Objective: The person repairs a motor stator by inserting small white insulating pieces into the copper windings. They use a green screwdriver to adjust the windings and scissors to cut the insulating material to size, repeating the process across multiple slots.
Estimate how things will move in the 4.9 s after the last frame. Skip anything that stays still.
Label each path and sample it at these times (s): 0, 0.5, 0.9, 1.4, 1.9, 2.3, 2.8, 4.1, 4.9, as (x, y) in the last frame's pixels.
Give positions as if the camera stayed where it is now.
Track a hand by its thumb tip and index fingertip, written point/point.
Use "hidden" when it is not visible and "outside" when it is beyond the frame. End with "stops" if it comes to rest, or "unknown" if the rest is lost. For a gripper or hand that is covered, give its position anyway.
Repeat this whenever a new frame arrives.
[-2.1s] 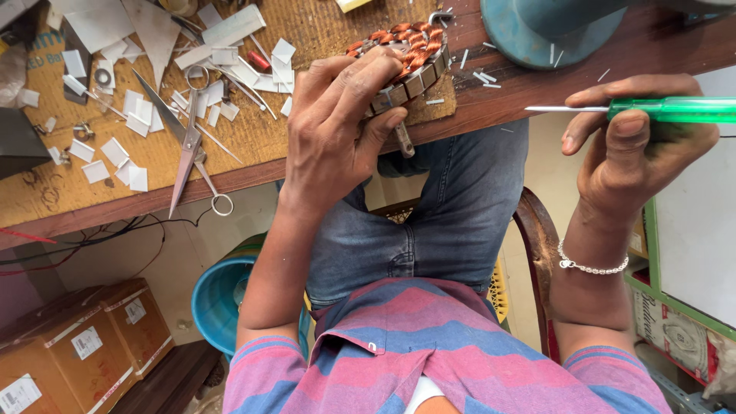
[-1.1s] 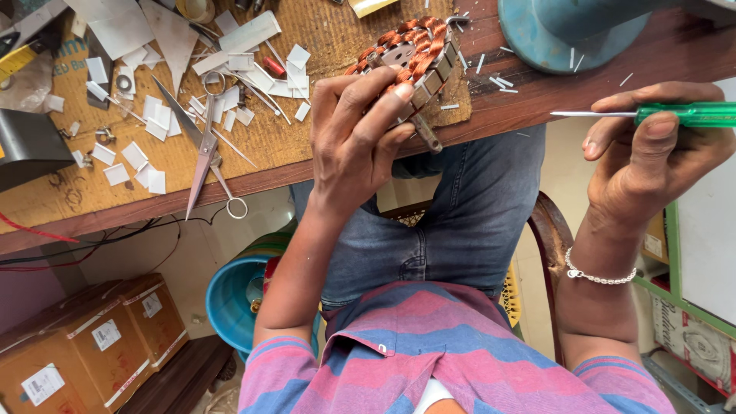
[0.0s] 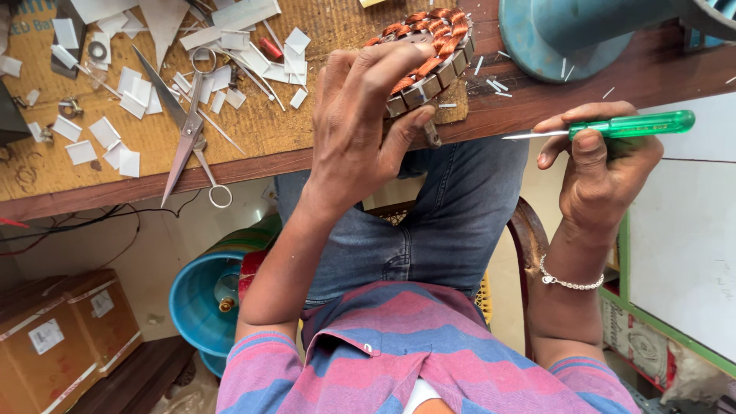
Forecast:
copper-wound motor stator: (416, 58) (381, 72) (367, 79) (340, 78) (352, 76) (343, 75) (354, 81) (376, 63) (403, 71)
green screwdriver: (600, 129) (543, 125) (499, 57) (560, 136) (460, 170) (462, 159) (457, 122) (443, 171) (465, 21)
left hand: (434, 111)/(418, 52) (404, 128)/(360, 41) (401, 118)/(353, 36) (434, 108)/(387, 46) (438, 101)/(414, 45) (439, 100)/(413, 42) (437, 96)/(415, 48) (432, 92)/(427, 37) (435, 104)/(448, 20)
right hand: (588, 132)/(572, 123) (528, 129)/(523, 118) (492, 70)/(515, 62) (546, 140)/(606, 100) (462, 159)/(499, 141) (470, 146)/(507, 125) (464, 115)/(504, 87) (439, 142)/(463, 128) (526, 44)/(545, 18)

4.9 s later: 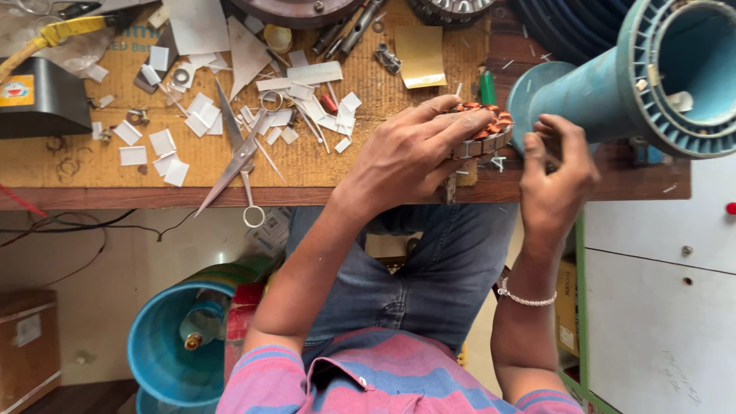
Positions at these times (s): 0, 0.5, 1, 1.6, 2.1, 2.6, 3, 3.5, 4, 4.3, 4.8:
copper-wound motor stator: (469, 129) (458, 135) (479, 188) (395, 149) (409, 130) (420, 174) (421, 173) (425, 163) (424, 163) (409, 154) (409, 154)
left hand: (465, 162)/(490, 106) (440, 111)/(397, 43) (471, 215)/(415, 135) (395, 295)/(369, 236) (396, 279)/(386, 223) (436, 168)/(445, 130) (432, 160)/(430, 144) (434, 146)/(425, 136) (440, 142)/(431, 132) (391, 164)/(381, 147) (215, 183)/(210, 178)
right hand: (528, 135)/(542, 121) (476, 202)/(510, 158) (514, 188)/(510, 161) (458, 167)/(451, 138) (505, 163)/(491, 166) (467, 232)/(454, 228) (482, 233)/(469, 228) (490, 231)/(474, 226) (493, 232)/(477, 227) (491, 227)/(475, 226) (420, 232)/(410, 230)

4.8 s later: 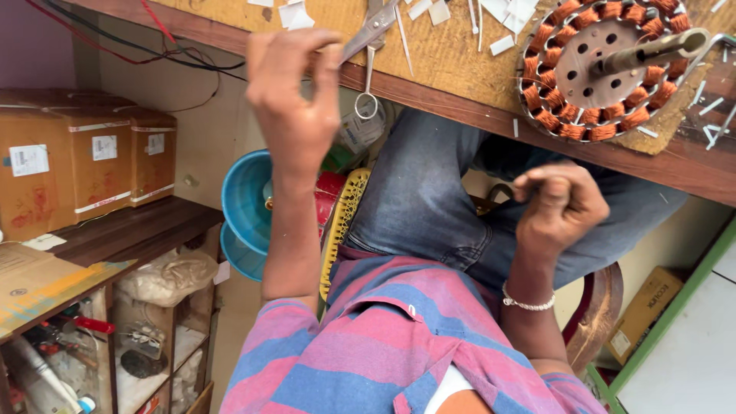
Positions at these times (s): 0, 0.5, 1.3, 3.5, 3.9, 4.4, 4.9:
metal scissors: (377, 25) (377, 25) (377, 25) hidden (390, 109) (490, 220) (512, 228)
small white insulating piece: hidden hidden (520, 196) (361, 72) (363, 28) (523, 178) (527, 190)
left hand: (337, 40)/(334, 30) (438, 12)/outside (511, 197)/(516, 154) (351, 77)/(356, 79) (360, 56)/(372, 47) (510, 175)/(511, 169) (518, 183)/(523, 176)
right hand: (559, 183)/(538, 176) (535, 191)/(516, 186) (522, 200)/(533, 192) (414, 4)/outside (426, 155)/(454, 134) (468, 256)/(467, 234) (472, 290)/(471, 233)

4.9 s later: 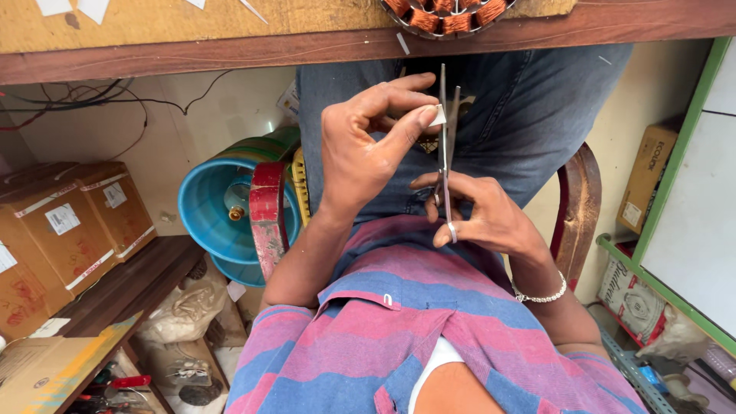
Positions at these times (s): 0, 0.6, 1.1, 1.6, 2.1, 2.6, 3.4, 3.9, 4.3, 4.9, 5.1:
copper-wound motor stator: (446, 14) (446, 14) (446, 14) (446, 14) (446, 14) (446, 14) (446, 14) (446, 14) outside outside outside
metal scissors: (445, 161) (449, 154) (574, 138) outside outside stops
small white insulating piece: (438, 115) (436, 110) (430, 80) (434, 96) (470, 116) (482, 130) (472, 158) (477, 165) (518, 21) outside outside
left hand: (425, 111)/(428, 100) (430, 102)/(433, 98) (418, 74)/(424, 70) (422, 88)/(425, 86) (458, 124)/(455, 112) (425, 125)/(428, 97) (468, 166)/(470, 155) (480, 175)/(477, 153) unknown
right hand: (421, 246)/(407, 182) (432, 234)/(420, 188) (508, 186)/(522, 153) (631, 9)/outside (475, 124)/(477, 93) (497, 121)/(489, 118) (477, 163)/(484, 159) (482, 156)/(487, 153) outside outside outside

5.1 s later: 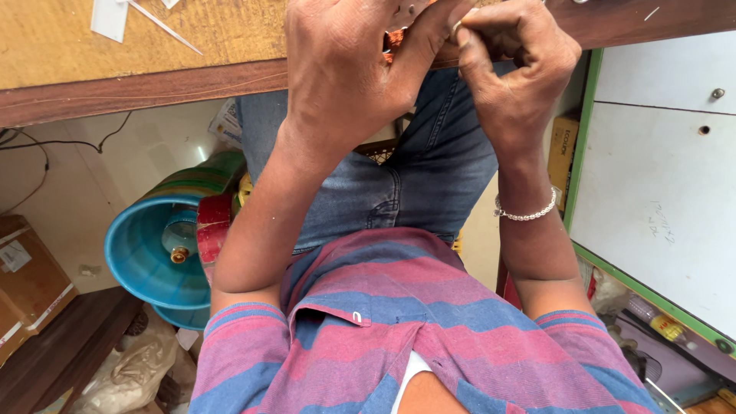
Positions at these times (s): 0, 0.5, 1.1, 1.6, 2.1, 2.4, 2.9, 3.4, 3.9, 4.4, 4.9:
copper-wound motor stator: (403, 23) (379, 11) outside (399, 1) (393, 18) (408, 31) (408, 39) (391, 32) (397, 4) (407, 22) (413, 19)
small white insulating piece: (457, 29) (436, 13) hidden hidden (450, 23) (455, 22) (458, 26) (456, 22) (453, 17) (455, 28) (463, 11)
left hand: (455, 16)/outside (419, 109)/(389, 56) (406, 60)/(409, 21) (405, 79)/(409, 41) (377, 41)/(381, 16) (358, 35)/(373, 18) (320, 72)/outside (229, 49)/(341, 5) (244, 30)/outside outside outside
right hand: (463, 17)/(469, 16) (455, 30)/(452, 19) (461, 18)/(465, 18) (464, 19)/(451, 6) (473, 11)/(464, 14) (473, 10)/(470, 21) (464, 20)/(469, 28) (470, 6)/(479, 11) (473, 31)/(471, 11) (469, 42)/(469, 21) (480, 44)/(466, 5)

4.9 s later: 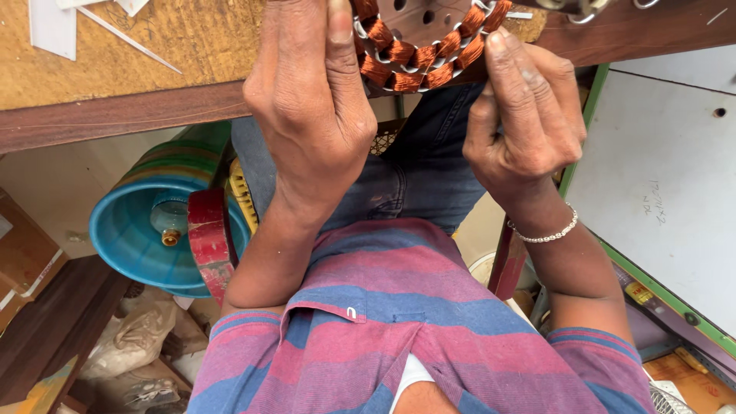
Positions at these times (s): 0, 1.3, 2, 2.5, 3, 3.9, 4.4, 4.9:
copper-wound motor stator: (425, 29) (383, 41) (347, 61) (358, 40) (368, 20) (364, 22) (380, 29) (380, 29)
left hand: (336, 13)/outside (295, 55)/(280, 39) (250, 61)/(255, 46) unknown
right hand: (502, 69)/(494, 33) (557, 100)/(541, 91) (505, 173)/(476, 141) unknown

